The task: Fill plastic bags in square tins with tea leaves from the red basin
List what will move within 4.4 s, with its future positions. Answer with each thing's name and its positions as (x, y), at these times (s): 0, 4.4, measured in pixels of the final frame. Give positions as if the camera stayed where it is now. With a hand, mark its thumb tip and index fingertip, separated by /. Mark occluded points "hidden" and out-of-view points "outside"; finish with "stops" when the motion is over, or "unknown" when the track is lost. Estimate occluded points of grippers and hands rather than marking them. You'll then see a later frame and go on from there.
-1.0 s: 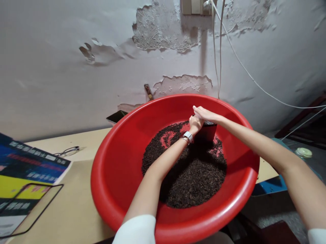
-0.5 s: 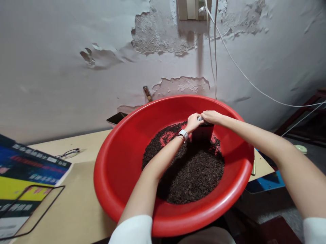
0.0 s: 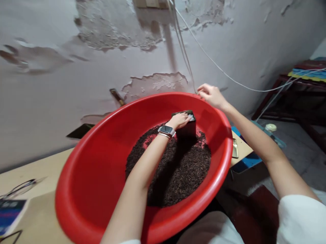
black tin lid with gold inside: (235, 148) (181, 117)
right hand: (202, 96)/(198, 94) (188, 127)/(185, 107)

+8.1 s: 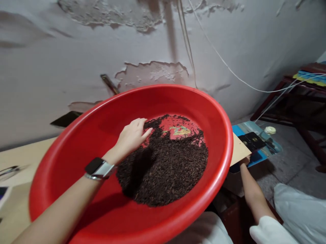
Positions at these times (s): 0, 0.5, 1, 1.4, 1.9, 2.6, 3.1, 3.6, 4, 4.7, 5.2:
red square tin with gold inside: (66, 119) (66, 119) (68, 120) (63, 122) (4, 132) (179, 123) (175, 125) (176, 125) (177, 126) (177, 123) (169, 108)
black tin lid with gold inside: hidden hidden hidden hidden hidden (178, 114) (172, 120) (173, 121) (174, 121) (244, 114) (246, 154)
left hand: (151, 128)/(147, 121) (142, 128)/(142, 130) (38, 116)/(52, 109) (72, 136)/(75, 128) outside (166, 119)/(169, 120) (177, 132)/(171, 125) (182, 137)/(171, 133) (181, 137)/(173, 133) (177, 130)/(170, 133) (172, 114)/(167, 116)

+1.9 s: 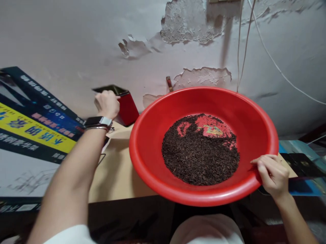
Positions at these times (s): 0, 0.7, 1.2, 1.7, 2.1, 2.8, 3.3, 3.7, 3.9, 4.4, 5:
red square tin with gold inside: (122, 105) (214, 123) (211, 123) (212, 124) (212, 124) (213, 121) (208, 108) (214, 111) (219, 117) (215, 112) (207, 121)
black tin lid with gold inside: hidden (216, 113) (211, 118) (212, 118) (212, 119) (299, 124) (291, 172) (290, 172) (290, 173) (274, 166) (269, 172)
left hand: (119, 94)/(114, 97) (206, 116)/(208, 117) (214, 128)/(209, 122) (219, 134)/(208, 129) (217, 133)/(209, 129) (214, 127)/(207, 128) (210, 113)/(206, 114) (216, 115)/(209, 115) (218, 121)/(209, 120) (214, 118)/(207, 117) (202, 123)/(194, 120)
right hand: (259, 162)/(253, 167) (219, 113)/(222, 106) (215, 120)/(209, 113) (216, 123)/(210, 119) (214, 123)/(209, 120) (307, 136)/(303, 134) (303, 186)/(300, 183) (300, 185)/(297, 182) (301, 186)/(297, 183) (267, 174)/(264, 172) (267, 177)/(265, 173)

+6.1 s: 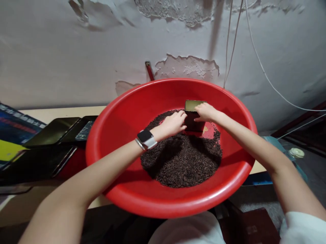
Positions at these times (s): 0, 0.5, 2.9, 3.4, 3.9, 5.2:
red square tin with gold inside: (195, 115) (196, 119) (210, 103) (208, 105) (208, 106) (209, 98)
left hand: (186, 126)/(186, 119) (200, 148)/(199, 146) (202, 122)/(200, 121) (195, 127)/(193, 124) unknown
right hand: (196, 118)/(197, 111) (202, 122)/(200, 120) (208, 108)/(206, 106) (207, 110)/(205, 108) (207, 110)/(206, 108) (207, 105)/(207, 102)

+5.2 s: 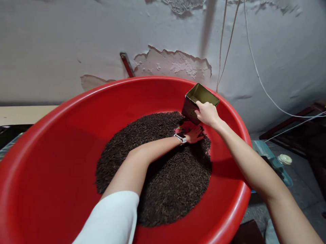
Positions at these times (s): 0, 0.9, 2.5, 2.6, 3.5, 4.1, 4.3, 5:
red square tin with gold inside: (199, 104) (195, 123) (191, 128) (191, 127) (189, 131) stops
clear plastic bag: hidden hidden hidden hidden (194, 113) (196, 106) (193, 111) (194, 114)
left hand: (204, 139)/(204, 132) (183, 155)/(182, 149) (193, 129)/(179, 123) (190, 130)/(179, 122) (183, 106)/(183, 107) (186, 111)/(183, 110) (176, 107)/(172, 105) (182, 121)/(188, 108)
right hand: (197, 111)/(197, 107) (195, 122)/(193, 119) unknown

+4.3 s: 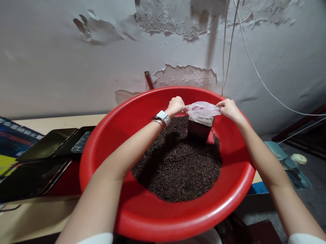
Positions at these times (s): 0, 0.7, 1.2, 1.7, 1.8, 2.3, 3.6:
clear plastic bag: (202, 112) (203, 114) (201, 119) stops
left hand: (188, 110)/(185, 108) (193, 120)/(197, 110) (192, 126)/(199, 112) (194, 126)/(197, 111) (195, 126)/(198, 110) (195, 126)/(194, 111) (198, 128)/(198, 114)
right hand: (221, 111)/(215, 110) (212, 116)/(209, 114) (207, 133)/(206, 115) (207, 126)/(207, 117) (207, 122)/(206, 119) (206, 130)/(207, 113) (211, 127)/(215, 127)

